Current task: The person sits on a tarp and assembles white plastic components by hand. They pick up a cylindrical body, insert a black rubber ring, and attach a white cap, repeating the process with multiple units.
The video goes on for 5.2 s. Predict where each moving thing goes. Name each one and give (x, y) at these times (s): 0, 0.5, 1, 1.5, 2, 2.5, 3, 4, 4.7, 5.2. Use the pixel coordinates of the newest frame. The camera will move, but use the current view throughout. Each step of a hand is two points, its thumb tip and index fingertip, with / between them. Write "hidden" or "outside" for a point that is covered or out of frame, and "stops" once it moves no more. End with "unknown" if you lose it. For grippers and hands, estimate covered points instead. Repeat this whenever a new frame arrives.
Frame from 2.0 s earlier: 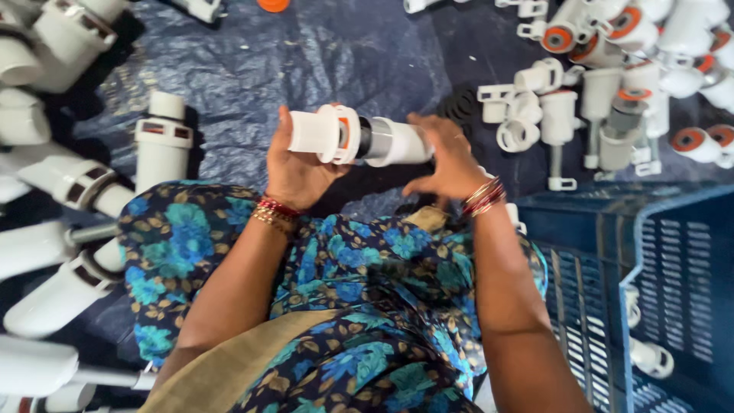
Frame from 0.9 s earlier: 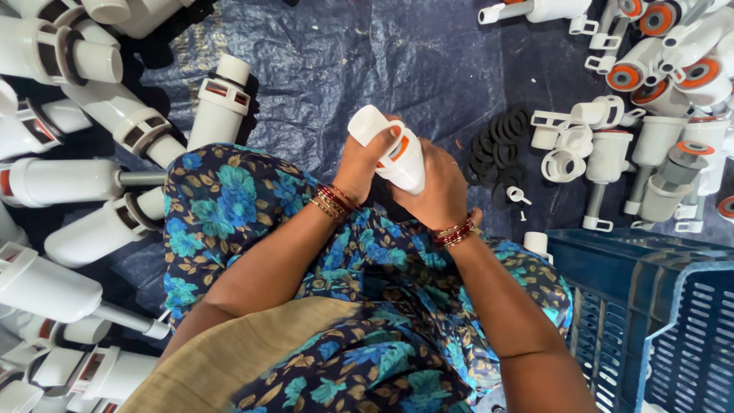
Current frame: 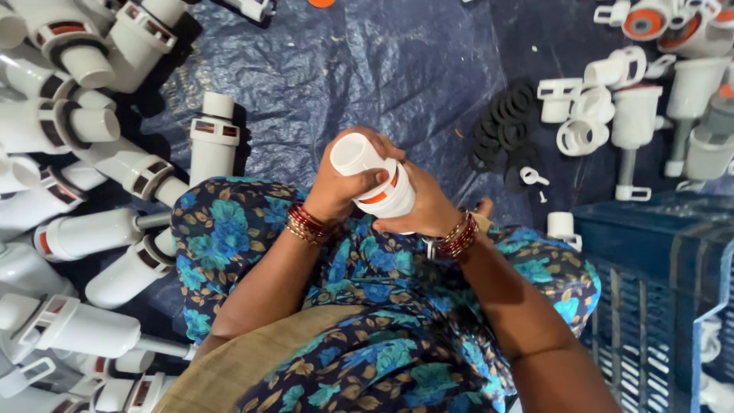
white cylindrical valve body with grey stem: (396, 200) (407, 183) (418, 197) (421, 154) (429, 159) (407, 158) (408, 144) (402, 137) (407, 113) (398, 194)
white slotted threaded cap: (361, 164) (374, 155) (404, 170) (401, 132) (399, 141) (391, 143) (396, 137) (407, 112) (426, 85) (394, 180)
black rubber ring: hidden hidden hidden hidden hidden hidden hidden (408, 117) (421, 95) (394, 187)
left hand: (382, 176)/(379, 155) (395, 172)/(378, 137) (420, 193)/(424, 164) (423, 133)/(403, 106) (428, 144)/(409, 113) (415, 152)/(407, 127) (421, 156)/(409, 123) (390, 115)/(398, 74) (397, 116)/(376, 59) (405, 208)/(394, 155)
right hand: (374, 226)/(374, 164) (385, 207)/(401, 144) (392, 236)/(382, 170) (381, 169)/(420, 112) (392, 163)/(434, 118) (388, 181)/(394, 115) (479, 116)/(489, 110) (417, 125)/(403, 90) (414, 117)/(423, 83) (462, 115)/(463, 86)

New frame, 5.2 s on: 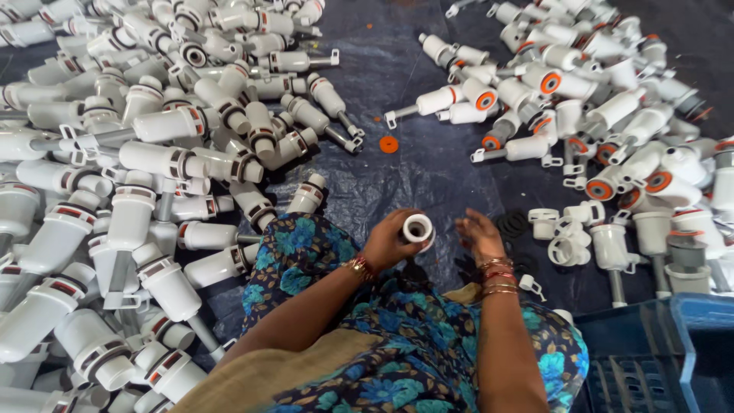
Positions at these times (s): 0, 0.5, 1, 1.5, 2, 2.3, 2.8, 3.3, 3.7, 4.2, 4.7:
left hand: (424, 245)/(419, 215) (373, 198)/(368, 159) (430, 279)/(423, 249) (427, 271)/(413, 247) (425, 258)/(419, 254) (413, 283)/(408, 277) (424, 295)/(420, 291) (435, 299)/(429, 298) (428, 279)/(426, 283) (432, 281)/(433, 281) (460, 259)/(452, 257)
right hand: (465, 220)/(467, 210) (452, 243)/(460, 240) (461, 245)/(483, 222) (450, 264)/(448, 262) (443, 279)/(437, 275) (439, 289)/(436, 288) (442, 299)/(440, 295) (432, 249)/(439, 242) (406, 239)/(420, 219) (453, 263)/(465, 262) (459, 255)/(464, 251)

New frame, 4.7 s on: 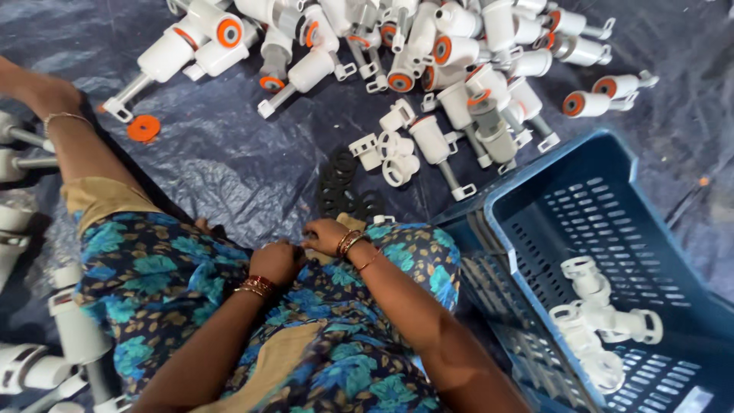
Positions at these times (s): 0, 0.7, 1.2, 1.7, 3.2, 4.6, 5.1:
white slotted threaded cap: hidden hidden hidden (433, 283) (416, 177) stops
left hand: (306, 259)/(297, 258) (308, 260)/(305, 259) (277, 305)/(277, 300) (263, 280)/(264, 270) (341, 241)/(343, 220) (297, 256)/(290, 248) (324, 247)/(317, 246)
right hand: (303, 244)/(306, 233) (311, 220)/(314, 203) (410, 250)/(420, 234) (424, 303)/(431, 284) (346, 239)/(356, 237) (399, 161)/(388, 154) (379, 150)/(380, 147)

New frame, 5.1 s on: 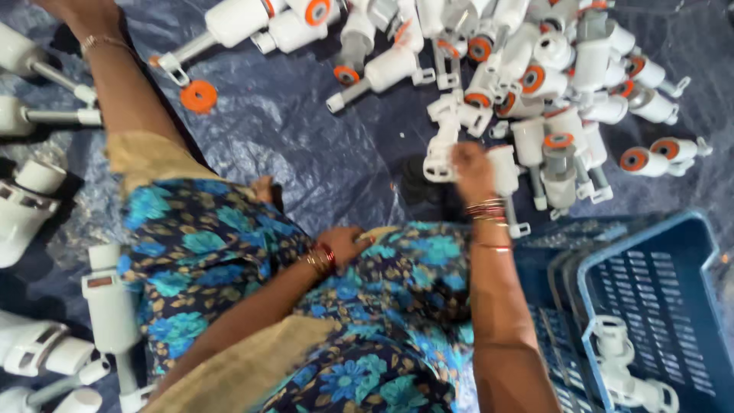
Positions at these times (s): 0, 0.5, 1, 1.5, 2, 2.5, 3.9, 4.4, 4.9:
white cylindrical valve body with grey stem: (388, 69) (388, 69) (347, 205) (365, 199) (366, 179) (371, 175) (376, 182) stops
left hand: (374, 240)/(364, 236) (369, 229)/(369, 230) (316, 187)/(326, 189) (328, 195)/(331, 197) (349, 203)/(364, 202) (195, 170)/(167, 146) (73, 178)/(75, 165) (146, 179)/(142, 169) (130, 152)/(124, 142)
right hand: (453, 149)/(454, 146) (340, 127)/(335, 91) (424, 195)/(434, 180) (413, 177)/(418, 173) (351, 220)/(353, 198) (362, 205)/(360, 199) (518, 259)/(504, 239) (427, 242)/(433, 219) (489, 250)/(497, 232)

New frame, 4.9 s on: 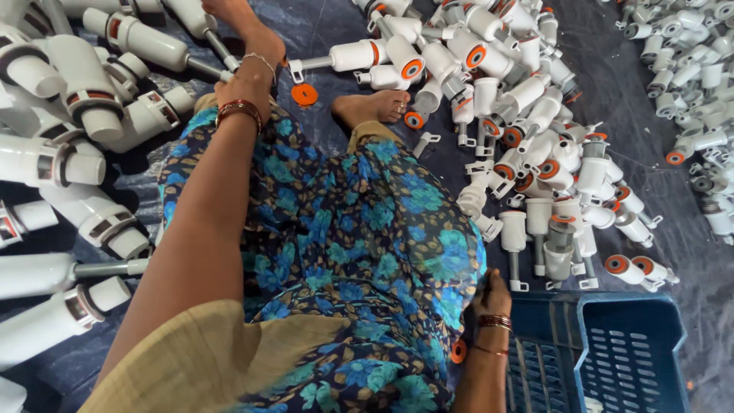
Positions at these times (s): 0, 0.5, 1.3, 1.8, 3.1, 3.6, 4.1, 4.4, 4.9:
white cylindrical valve body with grey stem: (421, 147) (421, 147) (421, 147) (421, 147) (421, 147) (421, 147) (421, 147) (443, 173) (419, 185)
left hand: (261, 93)/(258, 88) (240, 74)/(233, 70) (228, 66)/(224, 56) (226, 55)/(223, 48) (230, 22)/(222, 13) (222, 28)/(198, 19) (356, 242)/(350, 245) (342, 256)/(319, 254) (351, 245)/(349, 235)
right hand: (481, 268)/(489, 261) (465, 223)/(471, 219) (441, 224)/(438, 211) (447, 130)/(450, 126) (363, 271)/(365, 266) (356, 281)/(357, 275) (355, 264)/(358, 260) (416, 193)/(429, 189) (401, 198)/(425, 195)

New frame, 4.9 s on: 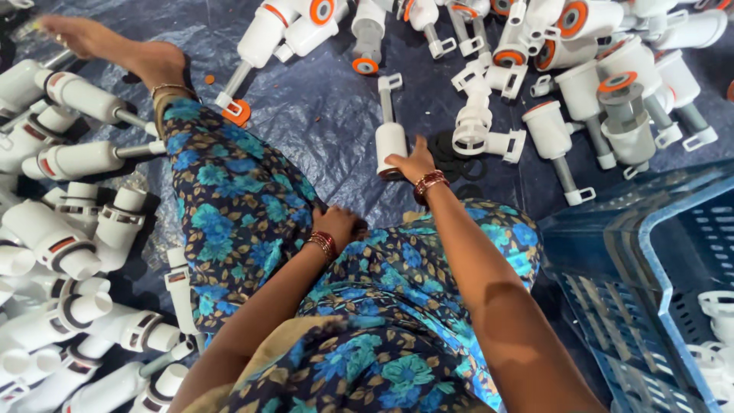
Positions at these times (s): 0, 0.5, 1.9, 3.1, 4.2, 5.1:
white cylindrical valve body with grey stem: (391, 147) (389, 150) (334, 148) (343, 146) (333, 134) (338, 143)
white slotted threaded cap: (470, 133) (470, 133) (403, 154) (363, 204) (345, 187) (355, 210)
left hand: (361, 233)/(357, 220) (343, 192)/(326, 162) (344, 190)/(339, 174) (353, 199)/(359, 184) (323, 184)/(337, 168) (352, 205)/(353, 187)
right hand: (388, 157)/(417, 134) (383, 174)/(401, 139) (422, 169)/(418, 153) (382, 181)/(375, 184) (359, 193)/(362, 181) (358, 202)/(361, 186)

